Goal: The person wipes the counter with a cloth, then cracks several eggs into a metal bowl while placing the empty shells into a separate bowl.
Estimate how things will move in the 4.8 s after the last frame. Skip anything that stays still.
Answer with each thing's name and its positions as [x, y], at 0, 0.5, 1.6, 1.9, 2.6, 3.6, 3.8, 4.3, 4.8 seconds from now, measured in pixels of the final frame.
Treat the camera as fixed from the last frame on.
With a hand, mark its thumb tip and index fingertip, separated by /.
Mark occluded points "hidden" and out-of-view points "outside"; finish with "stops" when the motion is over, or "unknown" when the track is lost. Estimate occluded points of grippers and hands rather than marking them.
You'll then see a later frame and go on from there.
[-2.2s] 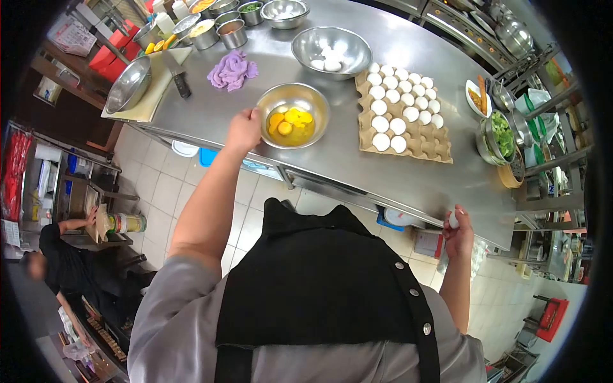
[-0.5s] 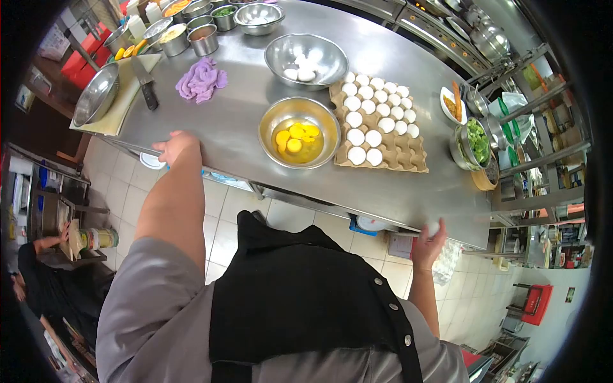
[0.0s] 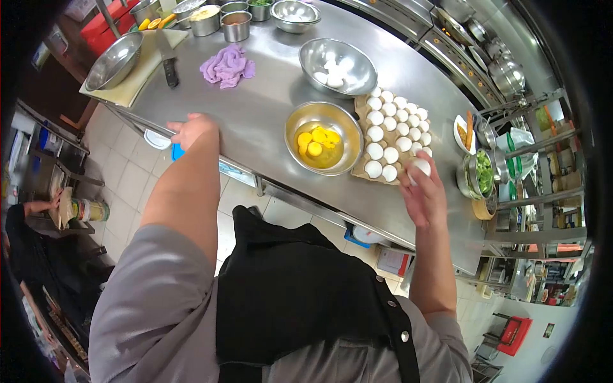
white egg: [420, 169] [336, 129] [330, 133] [329, 134] [328, 135] [353, 111] [384, 68] hidden hidden
right hand: [412, 170]/[417, 154] [321, 140]/[330, 124] [326, 141]/[328, 125] [325, 142]/[328, 126] [322, 141]/[327, 127] [336, 122]/[346, 108] [358, 76]/[369, 61] [369, 45]/[390, 28] [397, 155]/[402, 150]

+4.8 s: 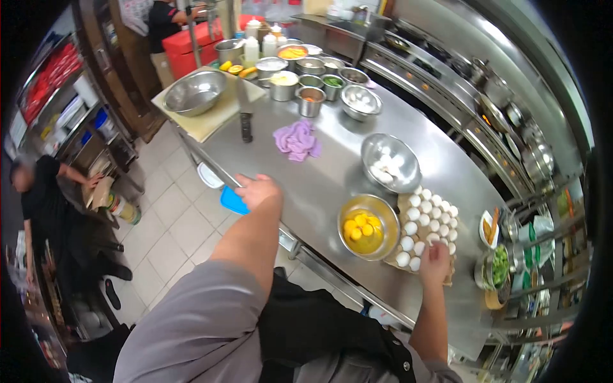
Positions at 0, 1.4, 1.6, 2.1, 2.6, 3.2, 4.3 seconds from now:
white egg: [416, 263] [415, 264] [415, 266] [415, 265] [414, 265] [414, 266] [456, 284]
right hand: [425, 248]/[430, 244] [414, 271]/[420, 256] [416, 274]/[420, 255] [415, 273]/[420, 256] [416, 273]/[420, 256] [416, 273]/[421, 256] [465, 276]/[455, 272]

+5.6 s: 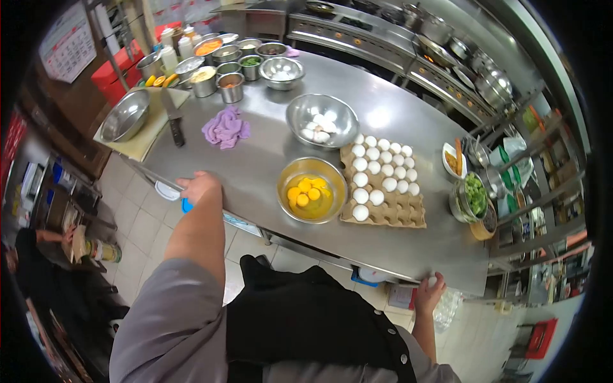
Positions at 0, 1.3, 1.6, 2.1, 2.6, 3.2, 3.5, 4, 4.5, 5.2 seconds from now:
white egg: [432, 282] [322, 181] [315, 183] [309, 184] [313, 173] hidden hidden hidden hidden hidden
white egg: [376, 197] [376, 197] [376, 197] [376, 197] [376, 197] [376, 197] [377, 197] [425, 222] [424, 274] [336, 182]
left hand: [195, 173]/[174, 182] [195, 172]/[174, 180] [218, 201]/[208, 184] [208, 197]/[204, 183] [218, 198]/[212, 186] [195, 174]/[175, 182] stops
right hand: [426, 280]/[437, 273] [318, 188]/[318, 173] [313, 195]/[312, 177] [311, 199]/[312, 177] [314, 188]/[316, 168] [392, 120]/[396, 112] [384, 203]/[383, 191] [433, 223]/[427, 208] [419, 273]/[432, 265] [325, 190]/[330, 175]

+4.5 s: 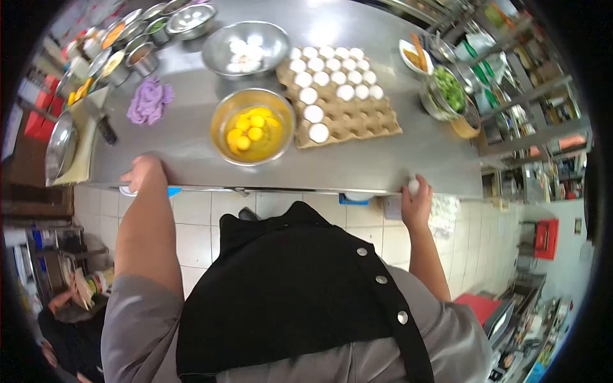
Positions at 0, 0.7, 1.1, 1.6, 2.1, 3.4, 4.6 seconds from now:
white egg: [414, 186] [277, 108] [264, 107] [259, 110] [255, 112] hidden hidden
white egg: [319, 133] [319, 133] [319, 133] [319, 133] [319, 133] [319, 133] [403, 148]
right hand: [408, 186]/[421, 174] [265, 120]/[266, 102] [254, 121]/[255, 103] [246, 124]/[251, 106] [237, 124]/[250, 107] [306, 64]/[310, 54] [413, 143]/[399, 133]

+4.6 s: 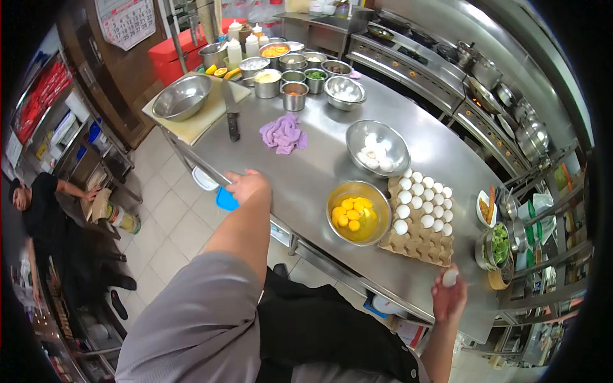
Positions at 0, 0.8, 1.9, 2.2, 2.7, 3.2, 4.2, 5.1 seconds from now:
white egg: [449, 278] [441, 318] [444, 285] [406, 223] [371, 208] [368, 207] hidden hidden
white egg: [400, 227] [400, 227] [400, 227] [400, 227] [400, 227] [400, 227] [400, 227] [415, 226]
right hand: [457, 276]/[452, 266] [436, 315]/[449, 310] [437, 282]/[445, 276] [392, 226]/[400, 211] [366, 213]/[371, 200] [358, 211]/[368, 200] [414, 181]/[420, 170] [409, 234]/[418, 222]

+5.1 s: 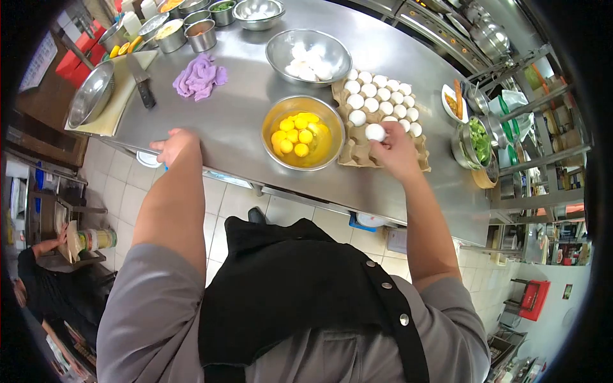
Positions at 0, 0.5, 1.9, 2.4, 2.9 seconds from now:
white egg: [375, 132] [439, 210] [319, 116] [310, 119] [311, 114]
right hand: [371, 142]/[378, 127] [433, 208]/[435, 203] [311, 125]/[315, 109] [301, 128]/[307, 113] [297, 123]/[308, 109]

